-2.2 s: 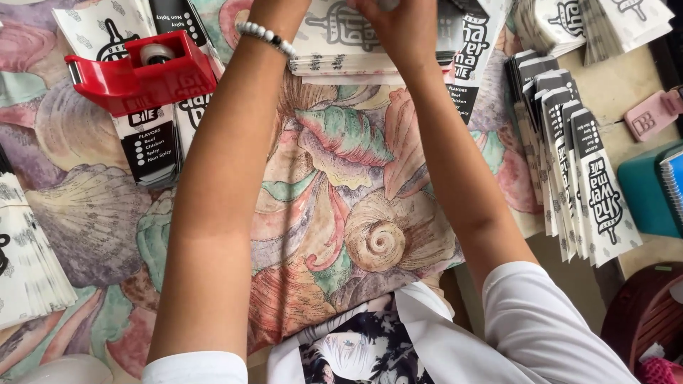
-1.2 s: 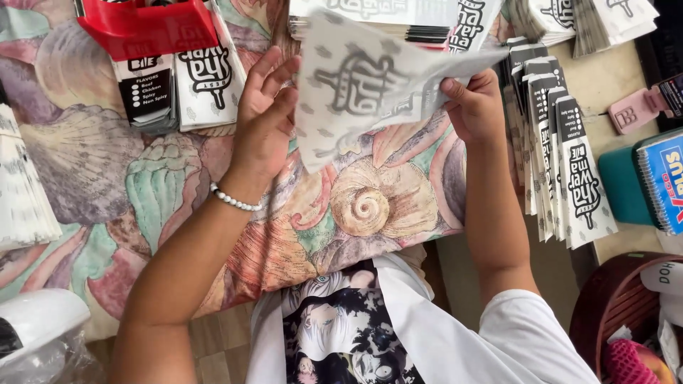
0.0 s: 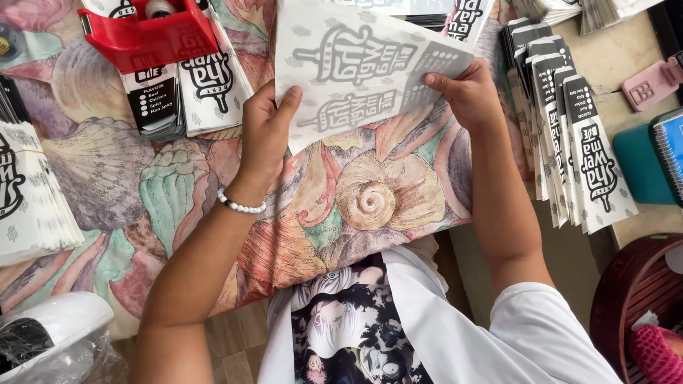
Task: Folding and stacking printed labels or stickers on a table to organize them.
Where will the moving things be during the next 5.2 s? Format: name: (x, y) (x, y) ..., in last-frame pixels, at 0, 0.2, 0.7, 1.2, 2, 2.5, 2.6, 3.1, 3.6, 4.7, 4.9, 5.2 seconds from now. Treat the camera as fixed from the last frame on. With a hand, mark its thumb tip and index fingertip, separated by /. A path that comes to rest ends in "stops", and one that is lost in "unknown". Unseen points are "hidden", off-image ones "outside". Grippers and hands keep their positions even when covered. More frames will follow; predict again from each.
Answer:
black and white printed shawarma wrapper: (363, 73) (367, 80) (365, 78) (362, 78) (379, 178) (378, 178) (378, 180) (376, 182) (375, 183) (375, 182) stops
left hand: (300, 88)/(306, 77) (302, 92)/(295, 71) (301, 91)/(299, 76) (305, 95)/(309, 92) (328, 110)/(328, 99) (330, 114)/(330, 114) (328, 114)/(327, 114) (323, 114)/(326, 119) (330, 116)/(326, 125) (320, 114)/(322, 114) (329, 139)/(346, 119) (328, 139)/(344, 119)
right hand: (428, 82)/(426, 63) (432, 85)/(429, 60) (427, 84)/(424, 66) (393, 50)/(395, 40) (377, 122)/(372, 122) (377, 129)/(377, 128) (379, 129)/(377, 128) (383, 133)/(370, 127) (379, 135)/(358, 126) (377, 132)/(342, 119) (381, 131)/(349, 121) (415, 126)/(393, 131)

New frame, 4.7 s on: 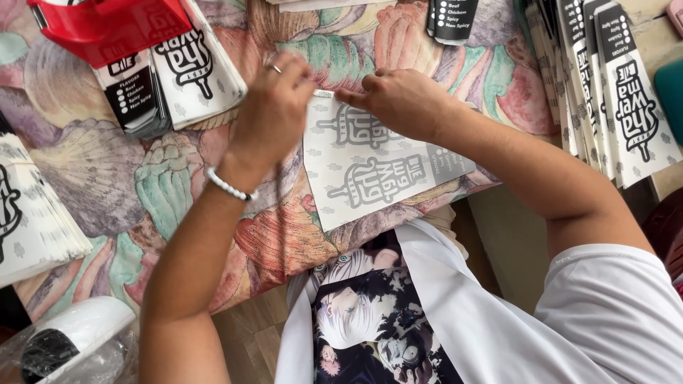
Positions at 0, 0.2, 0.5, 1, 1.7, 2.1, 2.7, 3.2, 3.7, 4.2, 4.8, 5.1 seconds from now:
left hand: (309, 87)/(312, 87) (323, 113)/(340, 89) (323, 113)/(338, 89) (322, 114)/(342, 89) (324, 117)/(357, 93) (330, 118)/(368, 94) (329, 118)/(367, 92) (352, 108)/(364, 105) (388, 110)/(406, 97) (387, 106)/(418, 100) (391, 116)/(425, 102) (389, 116)/(419, 102)
right hand: (377, 100)/(336, 89) (381, 98)/(344, 91) (418, 88)/(394, 96) (442, 107)/(406, 90) (443, 105)/(386, 90) (441, 111)/(393, 91) (485, 121)/(477, 114) (459, 109)/(444, 100) (463, 109)/(441, 99) (469, 117)/(437, 101) (467, 114)/(431, 102) (488, 125)/(466, 108)

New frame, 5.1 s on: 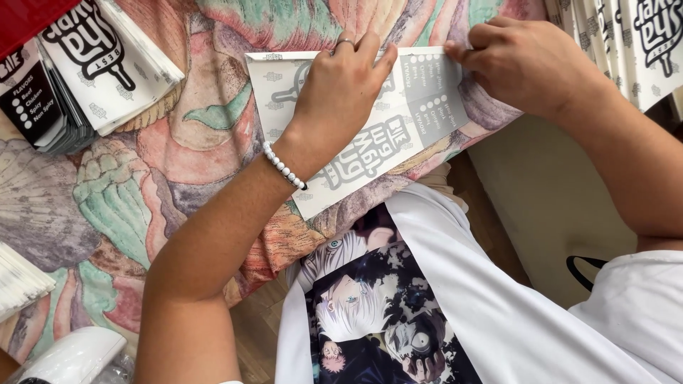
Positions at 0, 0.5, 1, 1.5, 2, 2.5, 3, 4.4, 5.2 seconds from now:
black and white printed shawarma wrapper: (361, 124) (360, 125) (360, 120) (361, 122) (362, 130) (352, 29) outside (357, 86) (344, 97)
left hand: (356, 74)/(389, 48) (355, 63)/(362, 57) (300, 76)/(311, 57) (365, 90)/(371, 35) (359, 84)/(362, 59) (293, 68)/(280, 40) (315, 175)/(309, 100) (279, 154)/(287, 151) (278, 156)/(281, 154)
right hand: (476, 63)/(447, 45) (400, 72)/(380, 50) (456, 64)/(444, 42) (501, 59)/(487, 13) (499, 36)/outside (440, 91)/outside outside (343, 161)/(324, 156) (319, 146)/(318, 144)

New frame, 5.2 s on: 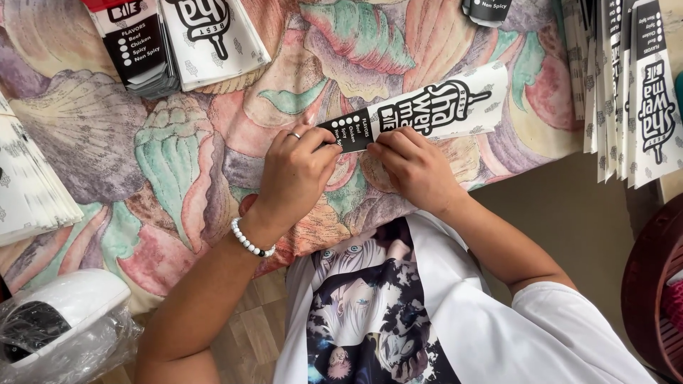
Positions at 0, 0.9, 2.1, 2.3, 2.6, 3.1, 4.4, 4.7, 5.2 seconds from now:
left hand: (335, 152)/(338, 151) (334, 152)/(342, 148) (336, 154)/(342, 146) (335, 155)/(341, 150) (343, 155)/(352, 149) (339, 154)/(353, 148) (344, 149)/(354, 147) (345, 149)/(359, 143) (349, 154)/(357, 147)
right hand: (377, 151)/(373, 149) (400, 146)/(394, 144) (445, 147)/(438, 140) (444, 145)/(438, 140) (414, 146)/(407, 143) (446, 143)/(440, 140) (473, 136)/(464, 135) (462, 131)/(456, 128) (368, 125)/(360, 114)

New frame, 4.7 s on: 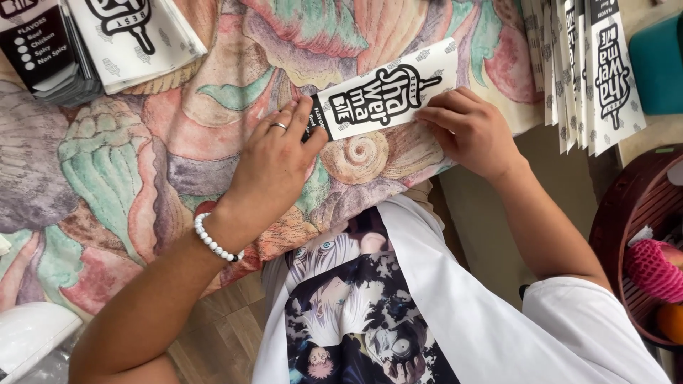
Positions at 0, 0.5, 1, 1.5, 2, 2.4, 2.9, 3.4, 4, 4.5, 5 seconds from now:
left hand: (300, 143)/(315, 135) (306, 148)/(314, 140) (294, 145)/(313, 137) (293, 146)/(325, 141) (297, 146)/(318, 148) (307, 144)/(314, 143) (301, 147)/(321, 138) (294, 149)/(338, 138) (298, 146)/(329, 132) (293, 143)/(309, 127) (299, 151)/(306, 109)
right hand: (422, 114)/(416, 111) (323, 114)/(313, 103) (434, 45)/(418, 52) (405, 122)/(386, 123) (440, 113)/(418, 113) (439, 114)/(419, 114) (390, 104)/(370, 87) (463, 44)/(439, 40) (437, 117)/(420, 114) (439, 111)/(427, 116) (390, 108)/(375, 96)

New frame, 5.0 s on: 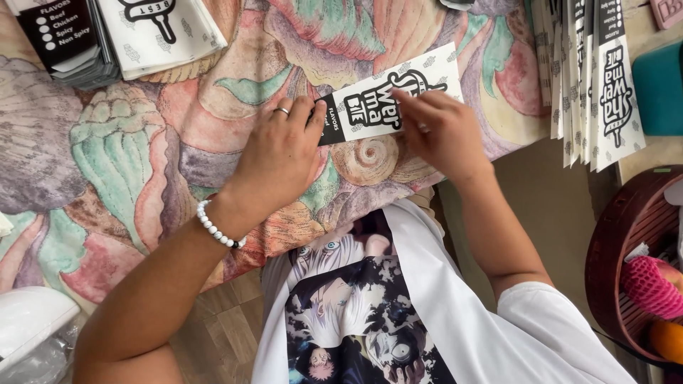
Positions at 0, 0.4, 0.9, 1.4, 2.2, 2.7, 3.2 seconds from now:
black and white printed shawarma wrapper: (377, 102) (373, 103) (377, 102) (382, 100) (376, 101) (375, 103) (434, 108)
left hand: (313, 148)/(323, 107) (318, 146)/(319, 101) (320, 145)/(341, 103) (298, 149)/(346, 139) (310, 150)/(338, 137) (330, 123)/(317, 94) (375, 120)/(373, 114)
right hand: (404, 111)/(391, 98) (413, 75)/(393, 71) (421, 128)/(408, 122) (460, 121)/(438, 118) (376, 90)/(357, 84) (438, 65)/(422, 54) (386, 118)/(393, 112)

